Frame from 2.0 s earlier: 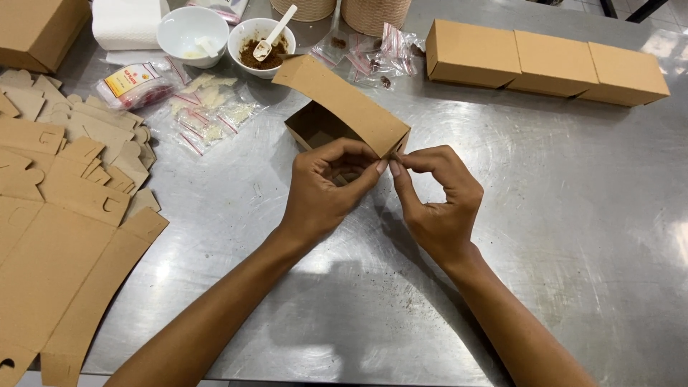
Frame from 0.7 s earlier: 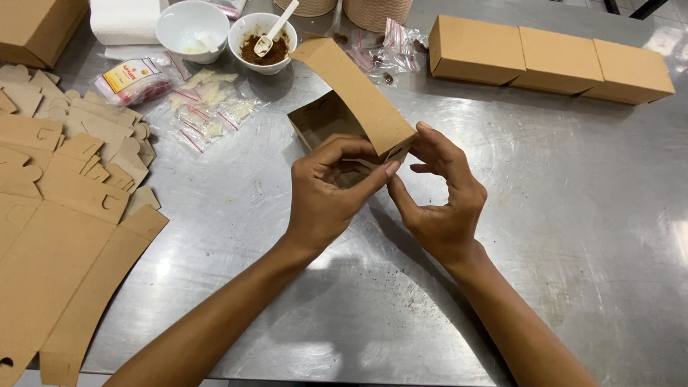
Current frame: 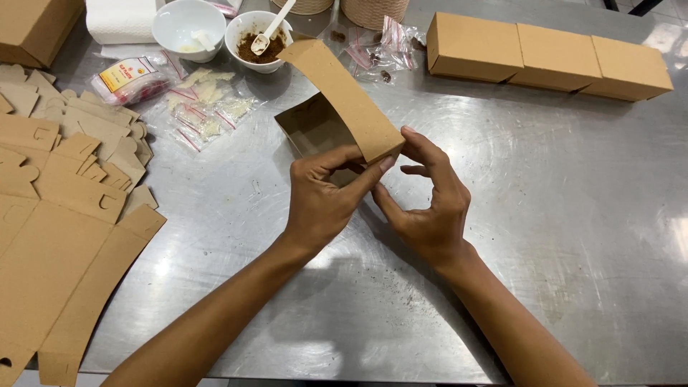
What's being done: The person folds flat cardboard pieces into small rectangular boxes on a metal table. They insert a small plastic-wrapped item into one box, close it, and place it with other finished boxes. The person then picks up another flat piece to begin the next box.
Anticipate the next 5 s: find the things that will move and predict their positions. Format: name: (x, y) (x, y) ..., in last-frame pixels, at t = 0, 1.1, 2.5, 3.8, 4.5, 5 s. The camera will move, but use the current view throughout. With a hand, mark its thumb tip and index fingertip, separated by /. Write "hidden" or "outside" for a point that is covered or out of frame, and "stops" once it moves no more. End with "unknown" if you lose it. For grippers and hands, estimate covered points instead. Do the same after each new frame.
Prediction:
folded kraft cardboard box with hinged lid: (339, 110) (424, 147) (427, 141) (427, 151) (383, 156) (373, 161)
left hand: (396, 161)/(392, 152) (344, 132)/(341, 118) (378, 157)/(386, 150) (386, 165)/(377, 146) (323, 112)/(317, 113) (316, 114)/(305, 131)
right hand: (374, 178)/(410, 129) (481, 130)/(491, 93) (404, 161)/(409, 159) (399, 171)/(391, 166) (339, 227)/(337, 227) (335, 236)/(332, 240)

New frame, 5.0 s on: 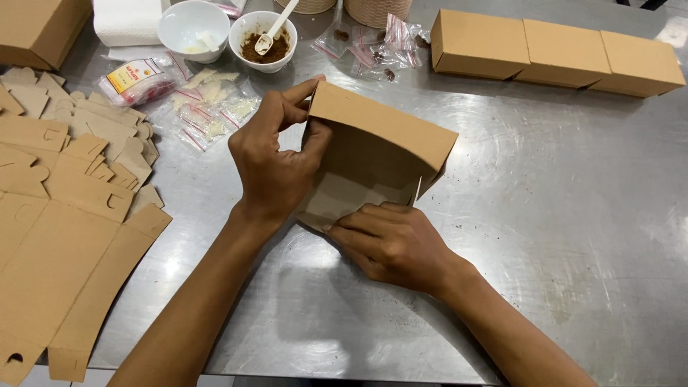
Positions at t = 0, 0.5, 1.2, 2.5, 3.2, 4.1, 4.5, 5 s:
folded kraft cardboard box with hinged lid: (374, 159) (384, 158) (347, 158) (352, 189) (352, 200) (347, 195) (347, 181) (354, 183)
small clear sachet of dark brown filling: hidden hidden hidden (416, 37) (322, 256) (341, 242) (356, 249) (356, 249)
left hand: (317, 112)/(306, 129) (340, 121)/(327, 99) (316, 102)/(327, 82) (321, 116)/(334, 102) (320, 126)/(338, 117) (313, 123)/(331, 113) (311, 121)/(327, 113) (294, 118)/(298, 99)
right hand: (337, 235)/(333, 238) (340, 233)/(335, 237) (322, 238)/(312, 235) (425, 13)/(426, 10) (327, 253)/(319, 241) (313, 261)/(320, 260) (252, 207)/(239, 187) (191, 116)/(196, 115)

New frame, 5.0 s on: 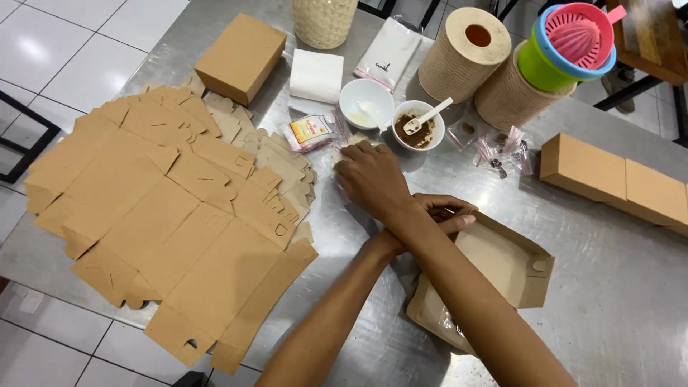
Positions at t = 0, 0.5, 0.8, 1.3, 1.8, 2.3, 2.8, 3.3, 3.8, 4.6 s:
folded kraft cardboard box with hinged lid: (484, 282) (469, 295) (476, 291) (472, 289) (479, 300) (477, 298) (479, 301) (485, 294) (481, 300) (483, 305)
small clear sachet of pale filling: hidden (393, 204) (467, 305) (446, 320) (459, 330) (439, 307) (444, 312) (450, 318) (456, 324) (451, 329)
left hand: (444, 214)/(445, 194) (455, 230)/(434, 214) (471, 224)/(476, 213) (466, 222)/(474, 214) (476, 236)/(480, 228) (469, 233)/(475, 228) (474, 236)/(480, 228) (472, 236)/(479, 229) (474, 236)/(478, 229) (476, 235)/(484, 218)
right hand: (340, 173)/(341, 170) (414, 196)/(409, 192) (484, 300)/(475, 291) (456, 317)/(449, 306) (510, 362)/(497, 344) (433, 322)/(455, 326) (476, 350)/(473, 336) (446, 336)/(431, 314) (475, 371)/(461, 330) (463, 367)/(457, 342)

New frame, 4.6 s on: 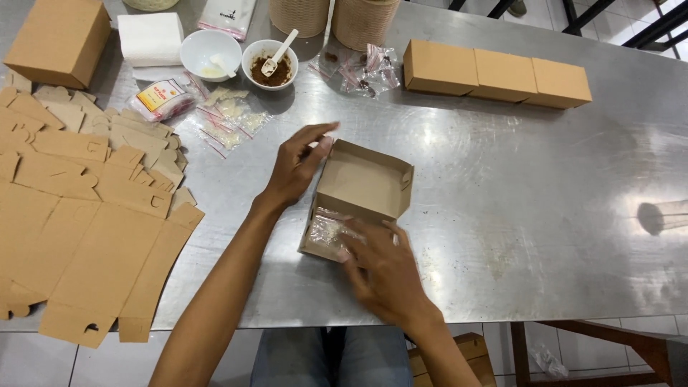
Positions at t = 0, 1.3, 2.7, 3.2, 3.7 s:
folded kraft cardboard box with hinged lid: (357, 201) (401, 277) (377, 341) (362, 327) (362, 275)
small clear sachet of pale filling: (328, 228) (363, 293) hidden hidden hidden
left hand: (329, 141)/(339, 125) (387, 361)/(345, 311) outside/(356, 329) outside/(302, 318) (371, 356)/(349, 279)
right hand: (341, 254)/(337, 238) (456, 305)/(457, 259) outside/(430, 345) (392, 378)/(396, 341) (411, 299)/(386, 278)

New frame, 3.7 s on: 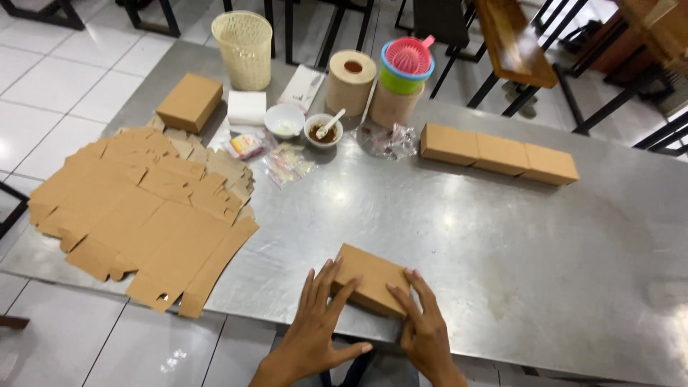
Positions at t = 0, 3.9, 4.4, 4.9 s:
folded kraft cardboard box with hinged lid: (373, 279) (560, 150) (558, 148) (548, 152)
right hand: (413, 313)/(392, 285) (534, 155)/(576, 140) (539, 148)/(589, 135) (365, 213)/(368, 190)

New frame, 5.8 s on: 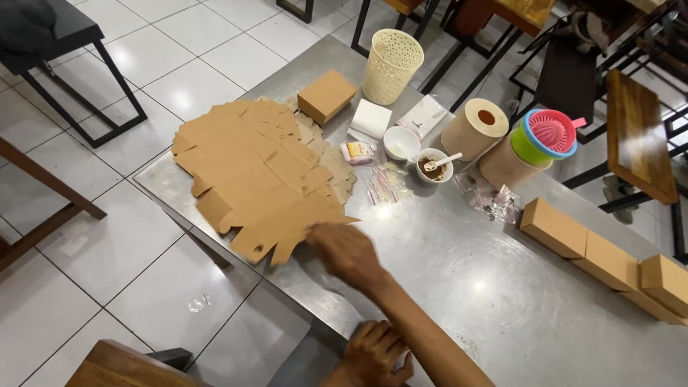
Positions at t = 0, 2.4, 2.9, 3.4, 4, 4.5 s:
flat die-cut cardboard box blank: (269, 210) (405, 322) (405, 322) (405, 322) (399, 318) (392, 304)

